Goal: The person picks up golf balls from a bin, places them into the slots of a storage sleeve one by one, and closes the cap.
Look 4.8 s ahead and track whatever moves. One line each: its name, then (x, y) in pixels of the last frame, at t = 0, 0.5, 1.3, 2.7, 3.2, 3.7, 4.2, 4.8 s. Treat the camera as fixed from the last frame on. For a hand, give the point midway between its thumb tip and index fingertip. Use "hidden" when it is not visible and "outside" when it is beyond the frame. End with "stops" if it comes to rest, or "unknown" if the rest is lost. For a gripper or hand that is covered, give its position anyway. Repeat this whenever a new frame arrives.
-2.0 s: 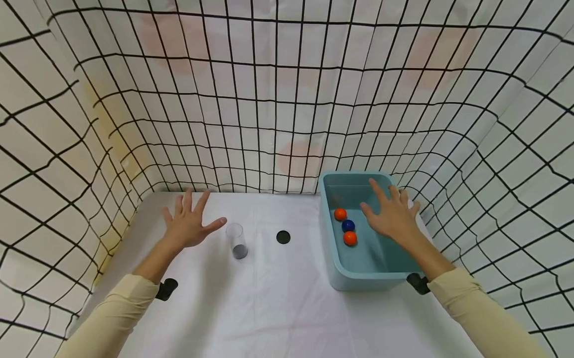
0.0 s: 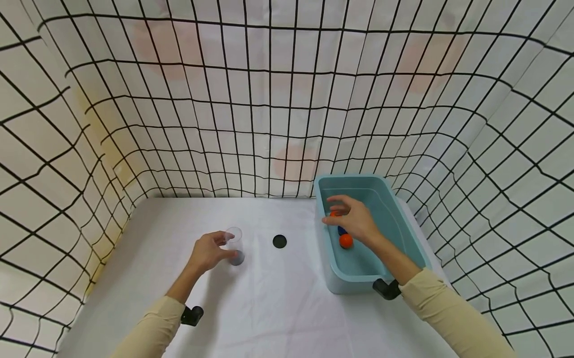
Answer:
clear plastic tube sleeve: (235, 246) (233, 231) (239, 221) (243, 226) (243, 228) (249, 228) (255, 231) (266, 231)
orange golf ball: (346, 241) (346, 241) (346, 241) (346, 241) (350, 241) (355, 215) (334, 197) (295, 206)
left hand: (240, 245) (241, 229) (248, 218) (252, 223) (254, 225) (259, 226) (265, 227) (277, 230)
right hand: (330, 210) (340, 198) (357, 201) (349, 237) (353, 236) (356, 211) (336, 195) (297, 204)

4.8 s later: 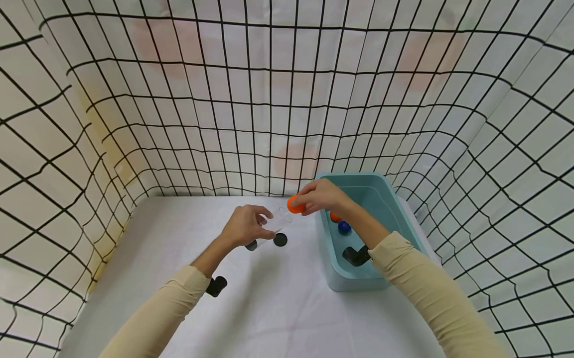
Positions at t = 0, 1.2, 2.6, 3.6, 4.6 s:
clear plastic tube sleeve: (267, 229) (268, 229) (256, 232) stops
orange golf ball: (296, 204) (256, 242) (246, 244) (243, 244) (248, 244)
blue golf ball: (344, 228) (344, 228) (344, 228) (344, 228) (351, 203)
left hand: (278, 228) (278, 228) (267, 230) (266, 231) (270, 231)
right hand: (298, 202) (294, 209) (351, 213) (349, 224) (353, 199)

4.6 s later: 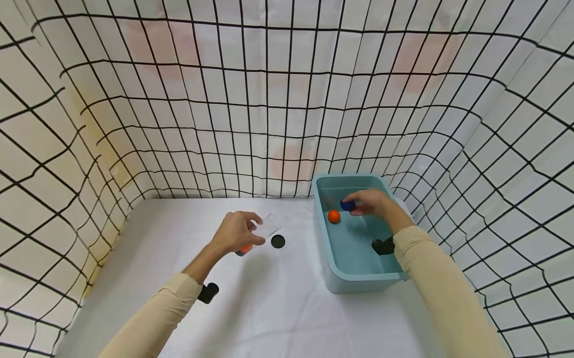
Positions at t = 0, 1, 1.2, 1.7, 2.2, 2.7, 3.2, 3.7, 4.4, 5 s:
clear plastic tube sleeve: (257, 234) (265, 231) (265, 231) (265, 231) (263, 233) (257, 233) (252, 235) (250, 236) (244, 239) (243, 240)
orange golf ball: (246, 246) (253, 244) (254, 244) (253, 244) (252, 246) (247, 245) (242, 246) (239, 248) (233, 251) (232, 252)
blue golf ball: (348, 204) (288, 216) (286, 217) (285, 218) (264, 233) (259, 232) (253, 233) (251, 234) (244, 237) (244, 238)
left hand: (268, 232) (275, 230) (276, 230) (276, 231) (275, 232) (269, 231) (263, 232) (261, 233) (255, 235) (254, 236)
right hand: (350, 200) (290, 212) (287, 215) (287, 216) (298, 206) (328, 194) (345, 204) (345, 211) (341, 213) (340, 213)

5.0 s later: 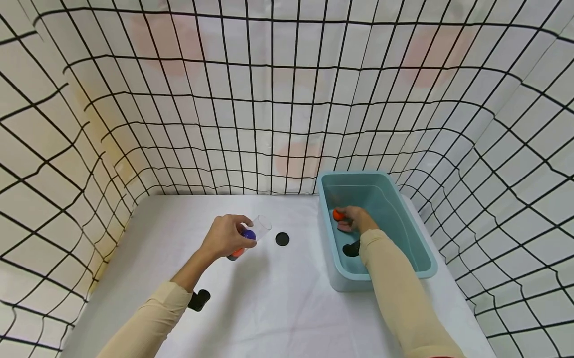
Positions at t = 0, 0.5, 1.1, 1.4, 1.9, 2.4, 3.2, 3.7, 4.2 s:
clear plastic tube sleeve: (248, 238) (248, 237) (254, 235) (259, 233) (267, 229) (268, 227) (265, 227) (251, 228) (232, 227)
orange golf ball: (237, 251) (238, 251) (244, 248) (249, 246) (256, 242) (257, 240) (254, 239) (241, 241) (222, 241)
blue golf ball: (248, 237) (249, 236) (255, 234) (261, 232) (267, 228) (269, 227) (266, 226) (252, 227) (232, 226)
orange golf ball: (338, 214) (338, 211) (344, 189) (345, 185) (321, 190) (294, 208) (279, 218) (263, 218) (242, 217)
left hand: (258, 234) (259, 234) (265, 232) (270, 230) (277, 227) (280, 226) (276, 226) (263, 226) (243, 225)
right hand: (345, 211) (343, 208) (349, 186) (348, 181) (323, 189) (298, 206) (288, 210) (290, 203) (280, 197)

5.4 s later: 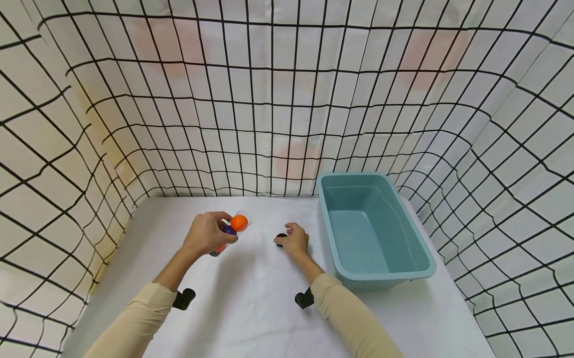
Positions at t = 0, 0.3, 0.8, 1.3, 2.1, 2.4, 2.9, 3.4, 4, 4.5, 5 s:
clear plastic tube sleeve: (229, 233) (229, 234) (228, 234) (232, 233) (247, 239) (248, 241) (254, 243) (257, 245) stops
black round cap: (282, 240) (282, 240) (282, 239) (283, 234) (276, 220) (274, 225) (277, 224) (275, 226) (272, 230) stops
orange golf ball: (220, 247) (220, 248) (219, 248) (223, 247) (240, 252) (242, 254) hidden hidden hidden hidden hidden
blue golf ball: (230, 232) (230, 233) (229, 233) (233, 232) (247, 238) (248, 239) (255, 242) (259, 244) stops
orange golf ball: (239, 223) (240, 224) (238, 224) (242, 224) (255, 228) (256, 231) (263, 234) (266, 237) stops
left hand: (240, 230) (241, 230) (239, 230) (243, 230) (256, 235) (257, 237) (265, 240) (268, 243) stops
right hand: (284, 232) (285, 234) (284, 239) (286, 235) (278, 221) (278, 225) (277, 225) (276, 227) (272, 230) stops

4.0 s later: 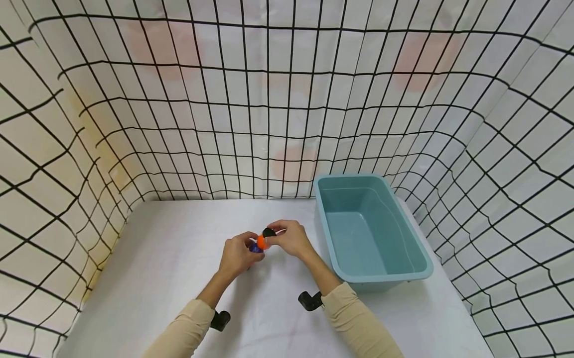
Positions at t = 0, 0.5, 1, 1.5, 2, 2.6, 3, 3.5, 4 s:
right hand: (269, 233) (268, 234) (267, 234) (267, 235) (268, 236) (267, 236) (268, 236) (268, 234) (291, 220)

